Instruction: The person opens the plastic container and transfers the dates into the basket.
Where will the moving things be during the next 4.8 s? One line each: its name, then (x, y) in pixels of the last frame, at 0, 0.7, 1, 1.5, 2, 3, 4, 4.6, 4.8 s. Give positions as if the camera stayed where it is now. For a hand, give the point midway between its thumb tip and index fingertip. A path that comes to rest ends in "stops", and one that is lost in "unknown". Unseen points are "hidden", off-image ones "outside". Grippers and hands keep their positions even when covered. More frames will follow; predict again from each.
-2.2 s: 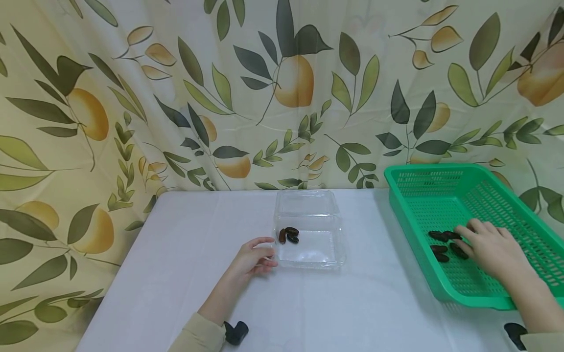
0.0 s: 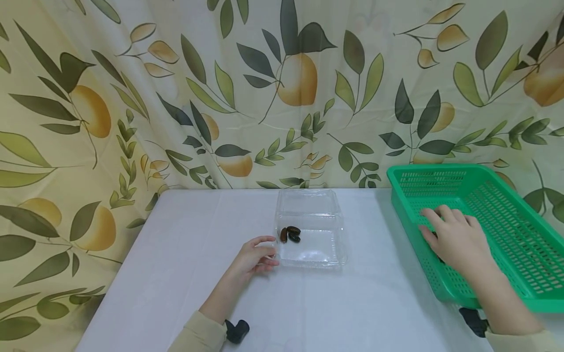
dark brown date: (294, 238) (294, 238) (294, 238) (294, 238) (294, 237) (293, 236) (313, 226) (348, 218) (365, 215)
right hand: (431, 222) (365, 223) (343, 226) (316, 234) (307, 238) (306, 237) (326, 227) (361, 222) (378, 218)

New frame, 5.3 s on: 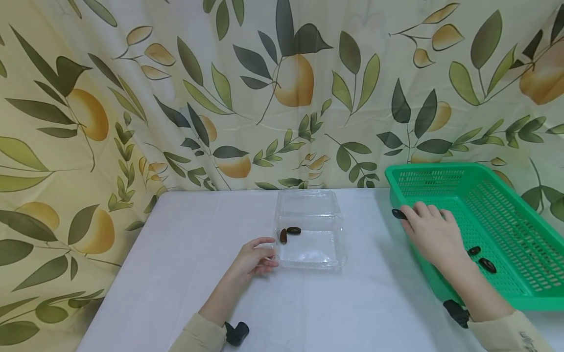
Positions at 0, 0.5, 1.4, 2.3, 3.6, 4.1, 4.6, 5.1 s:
dark brown date: (399, 214) (426, 217) (428, 229) (433, 242) stops
right hand: (412, 218) (437, 220) (439, 230) (437, 224) (327, 226) (307, 233) stops

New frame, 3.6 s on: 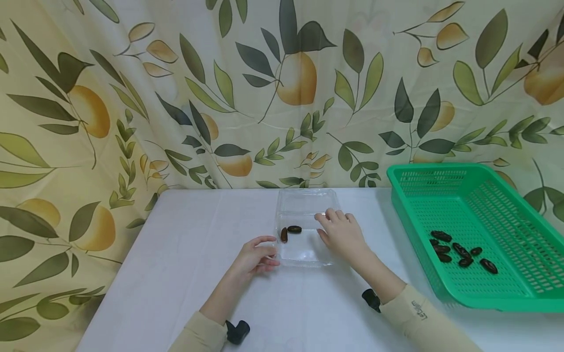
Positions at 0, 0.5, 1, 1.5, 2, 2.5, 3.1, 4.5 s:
dark brown date: (294, 229) (294, 229) (293, 230) (294, 232) (294, 232) (293, 231) (300, 223) (411, 225)
right hand: (328, 225) (308, 232) (307, 233) (308, 234) (307, 233) (307, 231) (315, 225) (423, 228)

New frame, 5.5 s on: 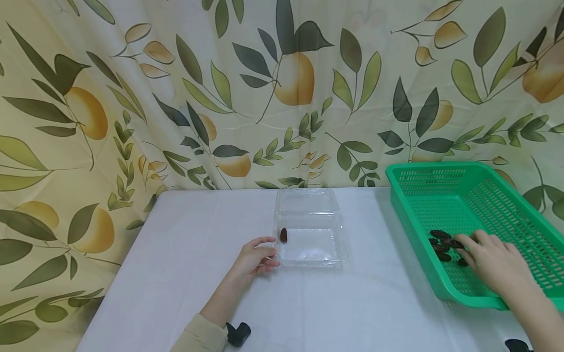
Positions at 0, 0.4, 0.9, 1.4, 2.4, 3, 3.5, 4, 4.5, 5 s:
dark brown date: (455, 243) (454, 252) (452, 257) (450, 263) stops
right hand: (459, 244) (460, 254) (459, 259) (455, 238) (358, 225) (318, 228) (303, 232) (297, 236) stops

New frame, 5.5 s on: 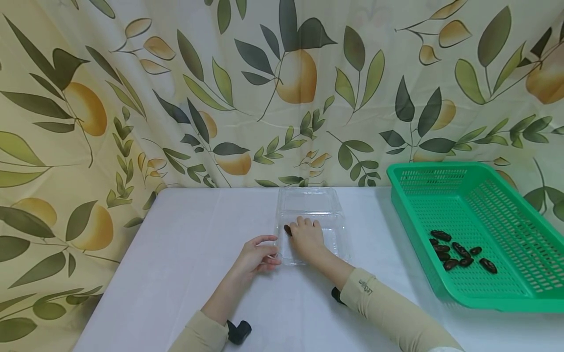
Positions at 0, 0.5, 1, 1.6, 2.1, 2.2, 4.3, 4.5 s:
reddish-brown date: (288, 230) (287, 226) (306, 220) (353, 215) (396, 220) (408, 223) hidden hidden
right hand: (302, 232) (302, 229) (321, 224) (367, 223) (409, 227) (421, 229) unknown

